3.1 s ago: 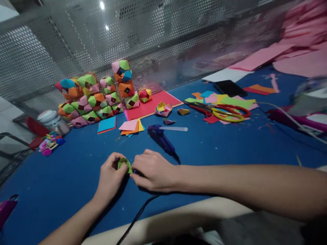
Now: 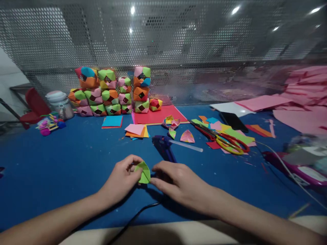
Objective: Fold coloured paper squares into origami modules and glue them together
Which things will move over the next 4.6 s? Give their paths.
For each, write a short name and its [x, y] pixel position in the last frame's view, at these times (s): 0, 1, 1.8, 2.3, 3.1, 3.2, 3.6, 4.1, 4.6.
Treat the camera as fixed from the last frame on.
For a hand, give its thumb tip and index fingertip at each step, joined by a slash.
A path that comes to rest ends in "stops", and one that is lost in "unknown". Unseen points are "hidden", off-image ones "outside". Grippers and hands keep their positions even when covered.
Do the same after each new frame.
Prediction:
green folded paper module: [143, 173] [194, 155] [196, 153] stops
pink paper square: [135, 129] [137, 128] [136, 121] [128, 146] [133, 165] [132, 161] [139, 175] [141, 168] [141, 173]
left hand: [143, 167]/[145, 166] [137, 128]/[134, 126] [133, 124]/[134, 126] [127, 138]/[125, 137] [126, 155]/[126, 148] [127, 154]/[127, 149] [133, 159]/[135, 156] [131, 161]/[134, 160] [128, 164]/[132, 167]
right hand: [154, 179]/[154, 177] [197, 146]/[193, 146] [184, 153]/[191, 162] [170, 155]/[174, 156] [139, 166]/[140, 167] [139, 165]/[140, 166] [143, 166]/[139, 161] [148, 165]/[142, 160] [148, 169]/[142, 169]

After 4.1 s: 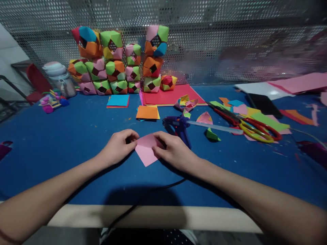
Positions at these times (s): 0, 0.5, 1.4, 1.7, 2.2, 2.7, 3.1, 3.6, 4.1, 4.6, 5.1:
pink paper square: [147, 150] [147, 155] [148, 155] [149, 153] [151, 147] [147, 153] [144, 157] [142, 157] stops
left hand: [137, 142]/[140, 141] [134, 145]/[137, 148] [135, 149]/[135, 152] [140, 153]/[149, 146] [142, 142]/[143, 144] [135, 145]/[137, 147] [133, 144]/[137, 147] [133, 144]/[136, 148] [135, 150]/[137, 148] [135, 151]/[137, 148] [138, 149]/[139, 147]
right hand: [156, 147]/[149, 141] [155, 151]/[149, 151] [163, 155]/[166, 161] [160, 150]/[160, 151] [157, 144]/[154, 126] [156, 150]/[149, 140] [152, 156]/[148, 158] [152, 161]/[148, 160] stops

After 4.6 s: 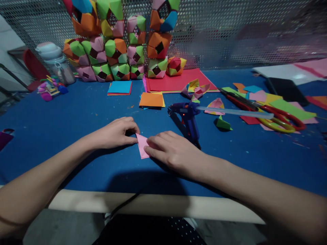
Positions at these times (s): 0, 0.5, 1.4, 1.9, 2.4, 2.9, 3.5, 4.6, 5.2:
pink paper square: [143, 146] [143, 147] [142, 146] [145, 150] [152, 149] [157, 150] [149, 144] [153, 144] [146, 139]
left hand: [137, 139]/[139, 137] [140, 137]/[141, 136] [136, 131]/[138, 132] [145, 139]/[145, 143] [150, 149]/[147, 150] [149, 152]/[152, 151] [148, 160]/[155, 152] [148, 153]/[154, 148] [157, 159]/[154, 151]
right hand: [153, 152]/[148, 151] [153, 152]/[148, 150] [152, 155]/[148, 153] [155, 157]/[153, 157] [163, 152]/[158, 157] unknown

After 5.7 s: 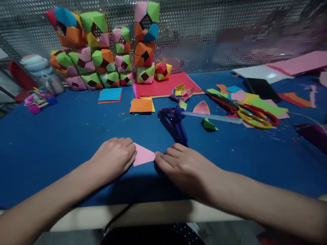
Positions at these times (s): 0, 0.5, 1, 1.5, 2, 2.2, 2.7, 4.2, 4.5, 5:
pink paper square: [143, 155] [144, 148] [141, 141] [144, 145] [147, 147] [147, 150] [146, 156] [146, 146] [145, 147] [148, 149]
left hand: [135, 151]/[130, 153] [135, 150]/[143, 143] [132, 139]/[133, 139] [140, 145]/[138, 137] [140, 145]/[139, 139] [136, 143]/[140, 140] [136, 149]/[143, 150] [142, 145]/[143, 138] [140, 145]/[144, 138] [143, 138]/[147, 138]
right hand: [165, 163]/[160, 164] [158, 148]/[152, 147] [153, 141]/[154, 122] [154, 148]/[148, 131] [156, 146]/[148, 135] [157, 148]/[147, 138] [158, 151]/[143, 142] [157, 138]/[153, 127] [155, 139]/[153, 129] [154, 138]/[155, 129]

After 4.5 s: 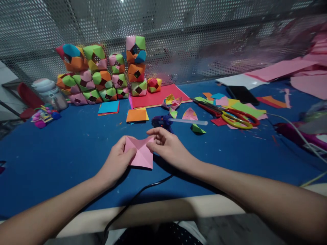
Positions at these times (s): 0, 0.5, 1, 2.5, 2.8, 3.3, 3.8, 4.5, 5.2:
pink paper square: [140, 152] [142, 154] [145, 158] [144, 159] [143, 158] [145, 162] [146, 159] [138, 150] [139, 149]
left hand: [136, 150]/[139, 144] [137, 143]/[141, 144] [144, 147]/[145, 155] [139, 153]/[147, 155] [138, 153]/[147, 155] [144, 157]/[147, 156] [146, 152]/[149, 153] [138, 142]/[139, 146] [138, 143]/[144, 144]
right hand: [148, 144]/[146, 135] [147, 143]/[148, 135] [146, 146]/[144, 142] [149, 154]/[144, 157] [150, 156]/[144, 158] [149, 152]/[147, 154] [150, 150]/[147, 147] [141, 144]/[141, 148] [143, 141]/[141, 147]

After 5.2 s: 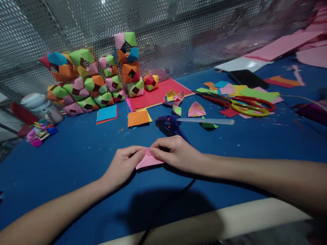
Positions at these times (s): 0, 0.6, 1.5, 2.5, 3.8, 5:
left hand: [146, 152]/[152, 152] [147, 151]/[155, 150] [144, 147]/[145, 151] [149, 152]/[154, 159] [148, 155]/[153, 161] [144, 152]/[143, 153]
right hand: [152, 150]/[151, 156] [153, 150]/[151, 156] [154, 143]/[150, 150] [151, 148]/[150, 153] [155, 147]/[155, 153] [151, 150]/[145, 142]

